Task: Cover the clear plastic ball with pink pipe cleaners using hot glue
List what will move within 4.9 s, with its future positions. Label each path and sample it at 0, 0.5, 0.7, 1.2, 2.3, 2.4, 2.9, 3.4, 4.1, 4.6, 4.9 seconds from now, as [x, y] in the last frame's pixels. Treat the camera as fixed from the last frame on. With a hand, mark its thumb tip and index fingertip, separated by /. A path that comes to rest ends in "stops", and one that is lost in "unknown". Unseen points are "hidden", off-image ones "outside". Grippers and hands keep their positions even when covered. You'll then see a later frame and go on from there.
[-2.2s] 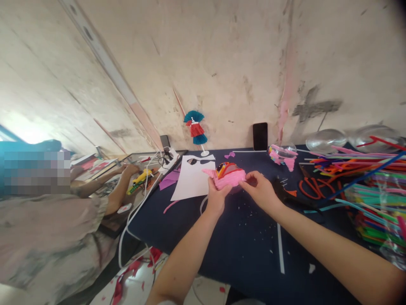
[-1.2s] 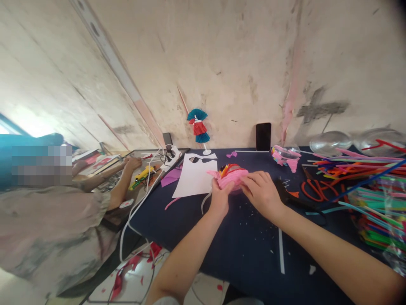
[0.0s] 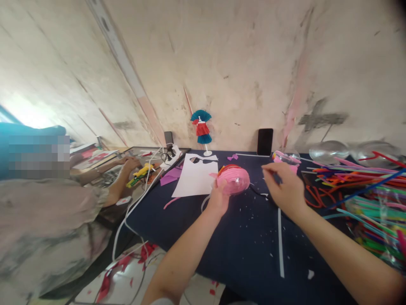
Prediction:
black hot glue gun: [278, 185] [278, 185] [284, 201] [277, 196] [247, 209] [256, 209] [255, 212] [257, 212] [260, 211] stops
left hand: [226, 179]/[228, 172] [217, 174]/[225, 171] [216, 173]/[226, 171] [215, 174]/[226, 171] [230, 185]/[222, 172] [226, 184]/[222, 171] [222, 184]/[217, 167] stops
right hand: [266, 172]/[261, 170] [299, 191]/[296, 190] [295, 207]/[290, 203] [275, 200]/[273, 198] [249, 216]/[246, 199] [253, 214]/[251, 200] [259, 216]/[256, 212] [260, 215]/[260, 217] [261, 214]/[264, 219] stops

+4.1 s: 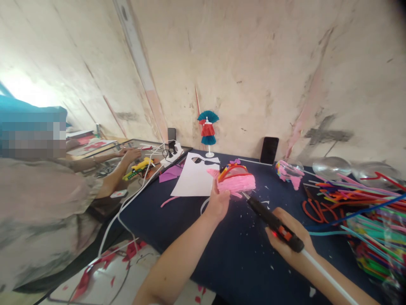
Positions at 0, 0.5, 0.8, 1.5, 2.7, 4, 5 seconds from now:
clear plastic ball wrapped in pink pipe cleaners: [236, 180] [236, 181] [236, 181] [235, 180] [236, 182] [248, 193] [250, 195]
black hot glue gun: [273, 222] [274, 222] [272, 224] [272, 222] [279, 204] [286, 209] [286, 209]
left hand: [231, 190]/[226, 171] [231, 190]/[226, 172] [231, 190]/[226, 173] [230, 189]/[227, 172] [231, 185]/[229, 172] [247, 205]/[236, 181] [251, 205]/[239, 183]
right hand: [269, 224]/[272, 230] [269, 224]/[272, 229] [268, 225]/[272, 231] [268, 224]/[272, 231] [286, 210]/[285, 206] [262, 205]/[269, 194] [267, 206]/[269, 197]

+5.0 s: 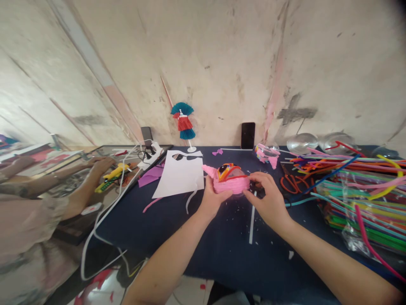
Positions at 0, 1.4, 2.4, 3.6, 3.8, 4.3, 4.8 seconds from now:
left hand: [232, 191]/[219, 172] [229, 185]/[219, 172] [233, 189]/[223, 172] [231, 190]/[227, 176] stops
right hand: [246, 189]/[247, 180] [247, 192]/[239, 191] [244, 187]/[250, 173] [246, 187]/[250, 177] [248, 184]/[251, 176] [247, 186]/[250, 178] [247, 186]/[248, 180]

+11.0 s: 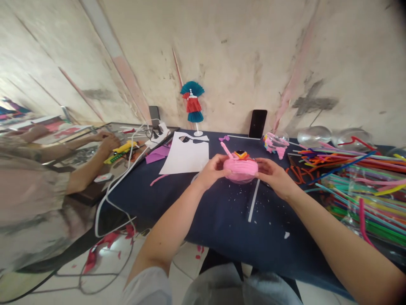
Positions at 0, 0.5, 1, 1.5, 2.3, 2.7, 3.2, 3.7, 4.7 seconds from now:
left hand: [233, 172]/[230, 161] [234, 174]/[231, 164] [234, 174]/[232, 165] [232, 176]/[230, 154] [230, 174]/[228, 157] [230, 171]/[229, 161] [230, 168]/[229, 163] [224, 159]/[230, 161] [237, 178]/[232, 158]
right hand: [253, 174]/[254, 162] [253, 176]/[254, 166] [252, 176]/[253, 167] [255, 177]/[256, 161] [253, 177]/[254, 163] [253, 173]/[252, 164] [247, 180]/[252, 160] [249, 178]/[253, 160] [247, 183]/[254, 160]

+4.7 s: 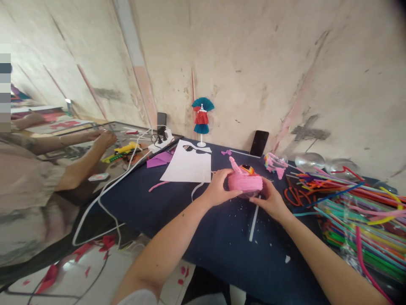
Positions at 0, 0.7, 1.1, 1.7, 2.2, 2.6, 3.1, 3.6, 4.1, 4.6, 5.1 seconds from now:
black hot glue gun: [264, 191] [264, 191] [264, 191] [264, 191] [266, 190] [294, 181] [298, 182] [285, 186] [274, 187] [283, 185] [284, 187]
left hand: [241, 193]/[237, 173] [234, 178]/[235, 173] [233, 181]/[234, 176] [232, 181]/[232, 177] [229, 177]/[230, 174] [227, 178]/[233, 179] [226, 171]/[229, 168] [241, 166]/[242, 167] [241, 170]/[242, 172] [245, 177]/[246, 179] [253, 179]/[252, 181]
right hand: [250, 199]/[256, 177] [251, 196]/[253, 180] [245, 200]/[249, 185] [286, 174]/[282, 173] [273, 197]/[270, 193] [285, 186]/[288, 191] [285, 185]/[283, 187] [275, 189]/[271, 193] [268, 190]/[266, 199] [275, 190]/[272, 195] [278, 191]/[277, 194]

